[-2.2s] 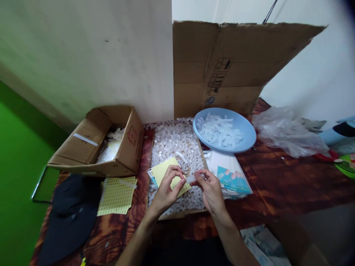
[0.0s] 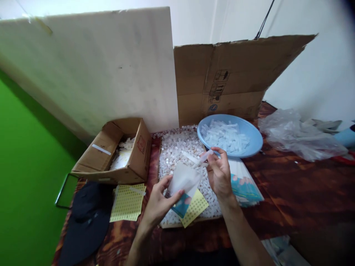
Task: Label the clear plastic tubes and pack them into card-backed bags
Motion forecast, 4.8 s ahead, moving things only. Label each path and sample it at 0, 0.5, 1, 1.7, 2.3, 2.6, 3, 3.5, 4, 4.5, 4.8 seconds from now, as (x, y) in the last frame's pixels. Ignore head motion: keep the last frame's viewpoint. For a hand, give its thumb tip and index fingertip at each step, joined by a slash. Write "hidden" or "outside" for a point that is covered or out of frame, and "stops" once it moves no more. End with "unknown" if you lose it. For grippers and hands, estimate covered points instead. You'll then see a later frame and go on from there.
clear plastic tube: (204, 157) (199, 177) hidden hidden hidden hidden hidden hidden hidden hidden hidden
white and teal card-backed bag: (183, 189) (188, 197) (185, 190) (192, 212) (197, 222) (199, 225) (192, 222) (190, 216) (192, 220) (204, 214) (197, 211)
white adhesive backing strip: (190, 157) hidden hidden hidden hidden hidden hidden hidden (158, 176) (133, 153) (128, 159)
left hand: (183, 190)/(177, 178) (185, 190)/(185, 183) (189, 197)/(187, 193) (187, 184)/(188, 184) (179, 187)/(182, 184) (182, 189)/(187, 185) (178, 189)/(182, 185) (176, 191)/(181, 186) (151, 164)/(153, 163) (108, 155)/(109, 153) (127, 148)/(126, 147)
right hand: (209, 155)/(213, 152) (199, 185)/(190, 180) (192, 177)/(185, 175) (189, 186)/(184, 191) (184, 187)/(183, 196) (186, 190)/(182, 195) (182, 190)/(178, 194) (181, 192)/(177, 193) (187, 187)/(180, 189) (197, 181)/(189, 183) (190, 181)/(183, 183)

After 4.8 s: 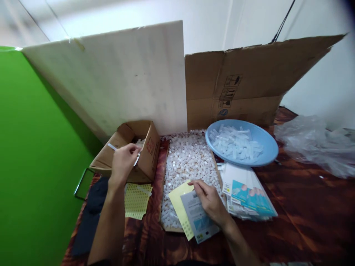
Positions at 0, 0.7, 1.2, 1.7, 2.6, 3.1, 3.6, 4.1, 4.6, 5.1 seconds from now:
white and teal card-backed bag: (200, 216) (191, 192) (184, 188) (185, 173) (186, 172) (198, 178) (200, 181) (204, 188) (202, 190) (207, 196)
left hand: (137, 148)/(136, 147) (191, 196)/(185, 175) (178, 181)/(181, 175) (177, 190)/(175, 191) (178, 191)/(176, 194) (186, 192)/(183, 197) (190, 196)/(186, 196) (189, 197)/(188, 195) (187, 212)/(190, 217) (196, 229)/(200, 237)
right hand: (195, 185)/(188, 187) (198, 173)/(192, 179) (193, 179)/(192, 177) (199, 188)/(199, 188) (200, 187)/(202, 191) (211, 178)/(204, 179) (205, 184)/(202, 178) (201, 187)/(201, 177) (199, 186)/(199, 180) (202, 190)/(200, 184)

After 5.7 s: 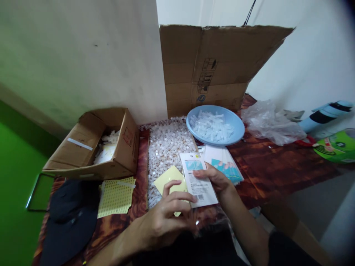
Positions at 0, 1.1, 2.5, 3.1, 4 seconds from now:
white and teal card-backed bag: (198, 180) (170, 164) (176, 163) stops
left hand: (185, 215)/(195, 224) (160, 180)/(162, 177) (168, 184)/(165, 187) (166, 179)/(156, 175) (178, 180)/(168, 184)
right hand: (194, 172)/(187, 168) (184, 174)/(184, 166) (188, 171)/(186, 165) (180, 173)/(183, 183) (177, 178)/(179, 174)

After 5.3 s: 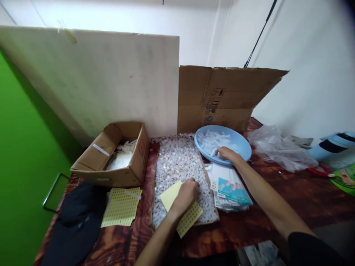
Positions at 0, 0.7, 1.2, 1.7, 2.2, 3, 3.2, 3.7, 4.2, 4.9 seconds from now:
clear plastic tube: (215, 152) (193, 188) (189, 194) (186, 207) (204, 188) (183, 187) (189, 185) (186, 186) (186, 186) (178, 186)
left hand: (198, 190)/(201, 188) (188, 186)/(187, 186) (185, 190)/(184, 192) (187, 204)/(181, 211) (185, 180)/(187, 178) (175, 185)/(179, 182) (177, 185)/(181, 182) (182, 191)/(186, 186) (181, 190)/(181, 187) (172, 182)/(175, 200)
right hand: (215, 149)/(216, 154) (196, 191)/(190, 190) (190, 196)/(184, 198) (187, 208)/(183, 213) (199, 185)/(199, 182) (185, 190)/(180, 187) (188, 187)/(186, 183) (186, 183)/(186, 196) (186, 185)/(185, 182) (184, 191)/(180, 190)

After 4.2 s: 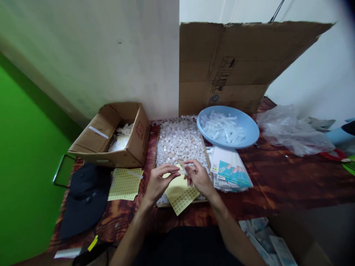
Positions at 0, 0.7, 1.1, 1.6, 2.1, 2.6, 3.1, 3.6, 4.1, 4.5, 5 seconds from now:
yellow sticker sheet, mostly used: (180, 191) (180, 191) (180, 191) (179, 176) (179, 171) (181, 168) (181, 170) (189, 173) stops
clear plastic tube: (185, 169) (176, 170) (183, 171) (196, 172) (193, 174) (193, 175) (192, 177) (203, 165) (190, 175) (189, 174) (193, 175)
left hand: (179, 173)/(180, 170) (170, 166)/(174, 181) (178, 179)/(179, 171) (176, 175)/(178, 164) (179, 174)/(182, 173) (180, 175)/(182, 175) (179, 176)/(181, 178) (178, 169)/(177, 173) (186, 172)/(186, 175) (186, 173)/(185, 175) (186, 166)/(187, 164)
right hand: (185, 169)/(184, 166) (182, 174)/(179, 173) (188, 169)/(187, 173) (187, 173)/(188, 173) (184, 173)/(186, 180) (186, 174)/(186, 180) (185, 176)/(185, 182) (199, 166)/(198, 159) (189, 175)/(183, 173) (189, 175)/(183, 172) (189, 176)/(186, 174)

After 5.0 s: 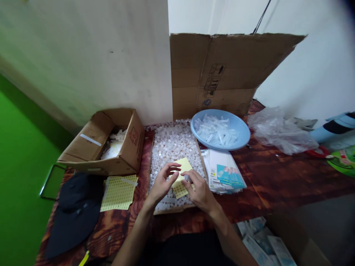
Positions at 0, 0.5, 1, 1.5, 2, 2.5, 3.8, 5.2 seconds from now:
clear plastic tube: (187, 179) (227, 173) (226, 159) (213, 161) (199, 162) (186, 164) hidden hidden
white and teal card-backed bag: (225, 170) (219, 165) (193, 181) (152, 182) (143, 191) (168, 188) (176, 172) (180, 207)
left hand: (180, 171)/(181, 168) (216, 164)/(208, 167) (188, 173)/(186, 180) (148, 173)/(151, 180) (142, 186)/(143, 188) (163, 181)/(165, 187) (178, 182)/(180, 174) (176, 174)/(180, 174)
right hand: (183, 180)/(180, 178) (224, 174)/(218, 168) (228, 159)/(231, 154) (175, 174)/(169, 166) (172, 195)/(169, 195) (189, 165)/(188, 165) (188, 165)/(183, 168) (178, 177)/(176, 182)

